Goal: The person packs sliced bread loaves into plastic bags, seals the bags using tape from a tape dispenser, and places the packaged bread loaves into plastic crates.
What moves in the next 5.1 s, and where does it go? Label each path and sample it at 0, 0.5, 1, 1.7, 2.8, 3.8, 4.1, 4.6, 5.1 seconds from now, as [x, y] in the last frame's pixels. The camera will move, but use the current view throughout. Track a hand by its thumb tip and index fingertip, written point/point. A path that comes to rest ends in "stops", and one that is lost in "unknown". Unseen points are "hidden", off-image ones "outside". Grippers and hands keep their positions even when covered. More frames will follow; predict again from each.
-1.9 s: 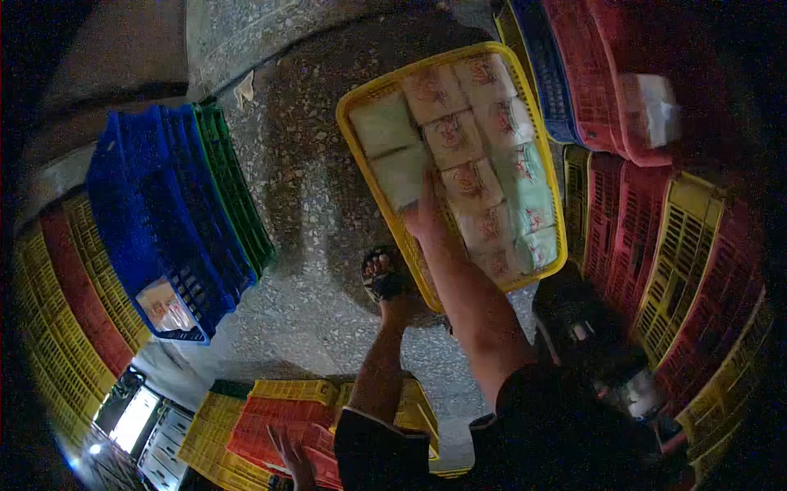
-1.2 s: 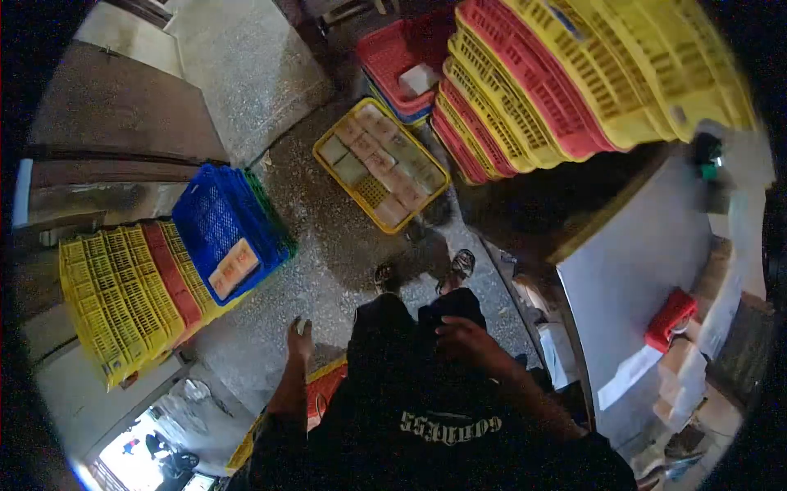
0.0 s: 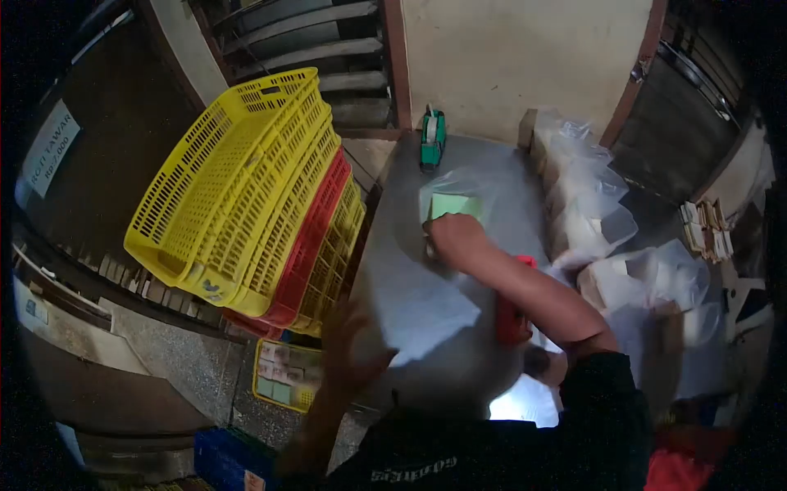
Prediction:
bagged green bread loaf: [454, 211] [401, 349] [426, 345] [408, 333] [431, 342] [422, 360] [317, 406] [306, 402] [309, 396]
left hand: [392, 348]/[362, 314] [335, 344]/[329, 335] [411, 350]/[423, 324] [369, 376]/[366, 311] [401, 385]/[410, 363] [355, 419]/[352, 356] [263, 447]/[254, 419] [290, 406]/[289, 406] [283, 419]/[290, 415]
right hand: [434, 243]/[439, 239] [430, 407]/[429, 392] [405, 388]/[442, 365] [436, 277]/[443, 266] [532, 323]/[523, 323] [463, 369]/[436, 362] [273, 411]/[290, 391] [279, 401]/[284, 394] [299, 397]/[302, 386]

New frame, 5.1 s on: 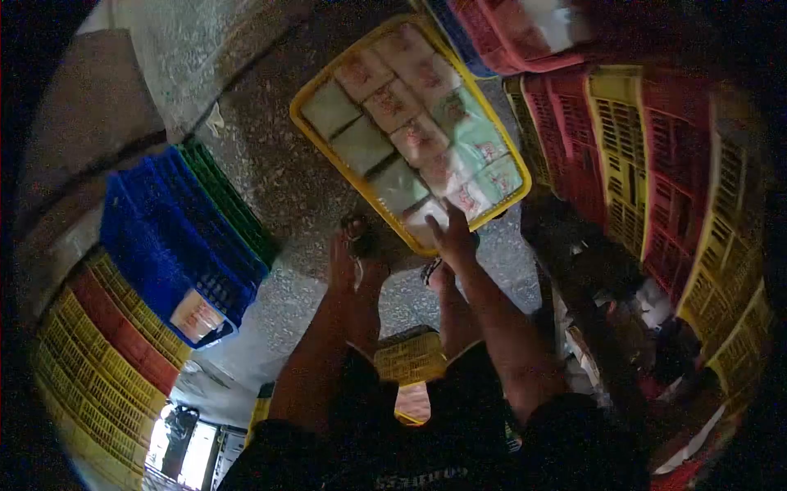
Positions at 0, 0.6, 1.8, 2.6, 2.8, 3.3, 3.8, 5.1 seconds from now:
yellow crate full of packaged loaves: hidden [450, 435] [468, 439] [501, 372] [496, 270] [537, 308] [600, 412] [600, 412]
left hand: [343, 225]/[358, 216] [298, 303]/[298, 275] [399, 359]/[398, 347] [329, 115]/[329, 115] [311, 26]/[310, 33] [339, 165]/[337, 147] [314, 220]/[314, 197] unknown
right hand: [426, 217]/[445, 195] [390, 412]/[385, 407] [449, 414]/[448, 420] [465, 326]/[462, 321] [487, 271]/[488, 265] [504, 247]/[511, 241] [468, 271]/[492, 268] unknown

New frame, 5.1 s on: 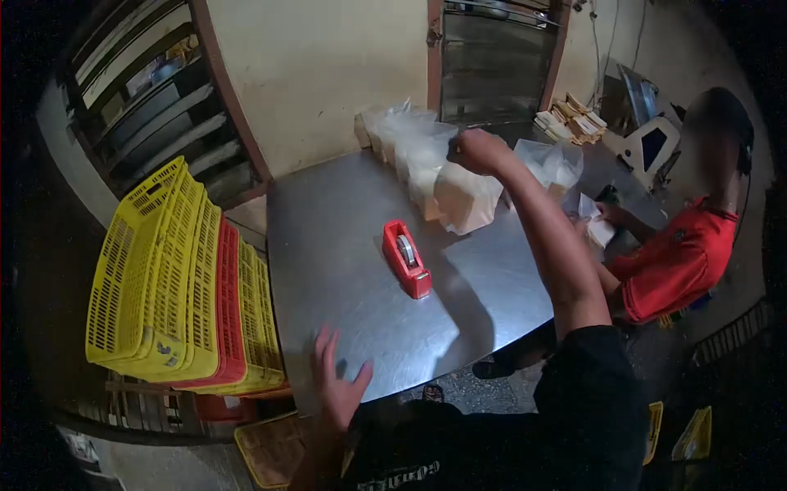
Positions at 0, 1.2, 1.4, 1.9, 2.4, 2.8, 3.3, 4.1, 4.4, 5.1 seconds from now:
bagged white bread loaf with red logo: [466, 196] [312, 344] [315, 333] [317, 321] [310, 327] [325, 337] [324, 324] [341, 348] [333, 345] [312, 322]
left hand: [371, 366]/[335, 334] [327, 377]/[285, 346] [319, 370]/[278, 335] [319, 366]/[282, 326] [313, 340]/[312, 335] [298, 352]/[300, 323] [296, 343]/[292, 343] [345, 379]/[306, 347] [323, 353]/[308, 337] [312, 342]/[318, 330]
right hand: [452, 158]/[456, 154] [328, 372]/[335, 324] [336, 353]/[342, 322] [357, 317]/[347, 314] [289, 349]/[299, 335] [284, 311]/[302, 330] [389, 332]/[388, 327] [360, 361]/[367, 348] [383, 293]/[359, 322] [298, 345]/[314, 335]

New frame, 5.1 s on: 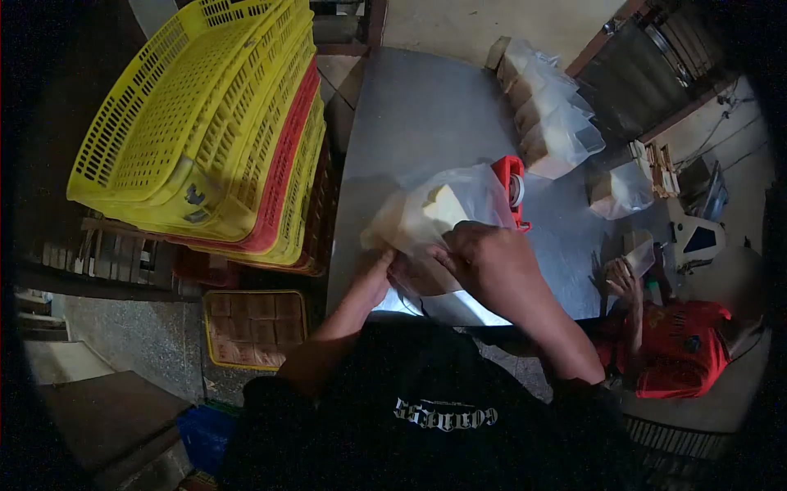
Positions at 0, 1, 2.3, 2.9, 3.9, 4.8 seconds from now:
bagged white bread loaf with red logo: [421, 225] [439, 241] [426, 237] [429, 234] [443, 231] [446, 241]
left hand: [389, 241]/[391, 228] [398, 267]/[382, 254] [452, 178]/[445, 172] [419, 269]/[405, 215] [427, 276]/[449, 252] [425, 228]/[408, 195]
right hand: [438, 258]/[455, 250] [499, 272]/[500, 254] [394, 271]/[423, 218] [455, 180]/[447, 173] [528, 216]/[521, 221] [453, 295]/[467, 268]

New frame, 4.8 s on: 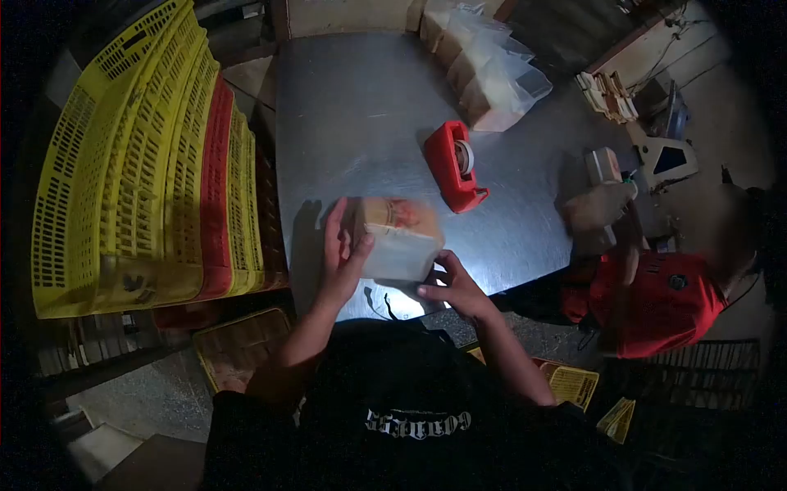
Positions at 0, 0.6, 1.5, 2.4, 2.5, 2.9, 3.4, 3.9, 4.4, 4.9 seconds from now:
bagged white bread loaf with red logo: [397, 237] [339, 204] [344, 153] stops
bagged white bread loaf with red logo: [500, 102] [500, 102] [407, 253] [376, 227] [379, 219] [376, 226] [368, 222] [373, 217] [381, 222] [386, 220]
left hand: [369, 234]/[344, 200] [324, 194]/[319, 186] [390, 283]/[351, 240] [408, 247]/[407, 216] [405, 231]/[403, 195] [379, 157]/[369, 148] [398, 238]/[372, 206] [375, 198]/[358, 153] [366, 277]/[388, 236] [371, 268]/[394, 247]
right hand: [420, 290]/[429, 253] [398, 207]/[406, 187] [383, 319]/[386, 286] [425, 221]/[443, 199] [435, 232]/[449, 206] [351, 273]/[364, 204] [371, 156]/[361, 144] [391, 195]/[400, 133] [467, 178]/[467, 166] [474, 189]/[467, 200]

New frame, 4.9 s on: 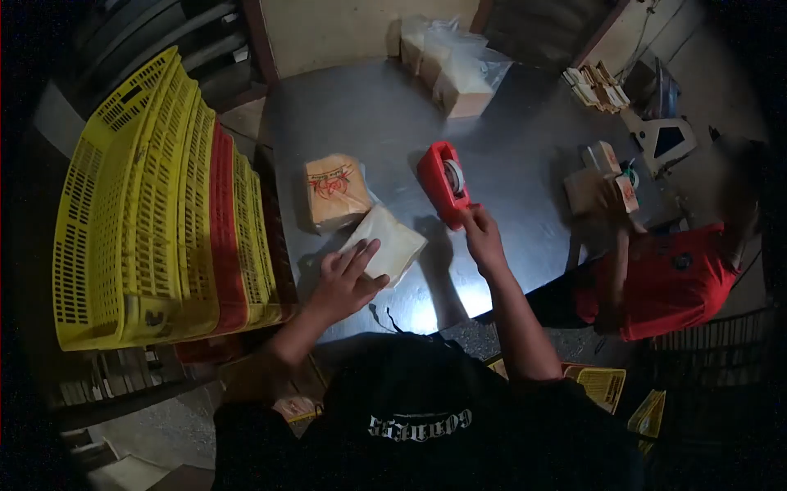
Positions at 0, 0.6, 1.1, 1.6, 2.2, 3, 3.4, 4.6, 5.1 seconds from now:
bagged white bread loaf with red logo: [384, 247] [383, 266] [351, 207] [345, 175] stops
bagged white bread loaf with red logo: hidden [416, 41] [416, 41] [400, 32] [396, 219] [375, 285] [370, 280] [380, 279] [371, 274]
left hand: [375, 293]/[391, 271] [364, 290]/[336, 254] [326, 230]/[333, 222] [299, 233]/[265, 230] [364, 264]/[313, 223] [365, 320]/[343, 293] [318, 287]/[334, 267] [394, 291]/[390, 255] [367, 215]/[356, 211]
right hand: [464, 206]/[459, 218] [399, 312]/[417, 275] [405, 71]/[418, 64] [411, 1]/[411, 5] [418, 303]/[416, 204] [380, 333]/[388, 276] [328, 378]/[351, 364] [415, 257]/[431, 243] [350, 320]/[360, 258]

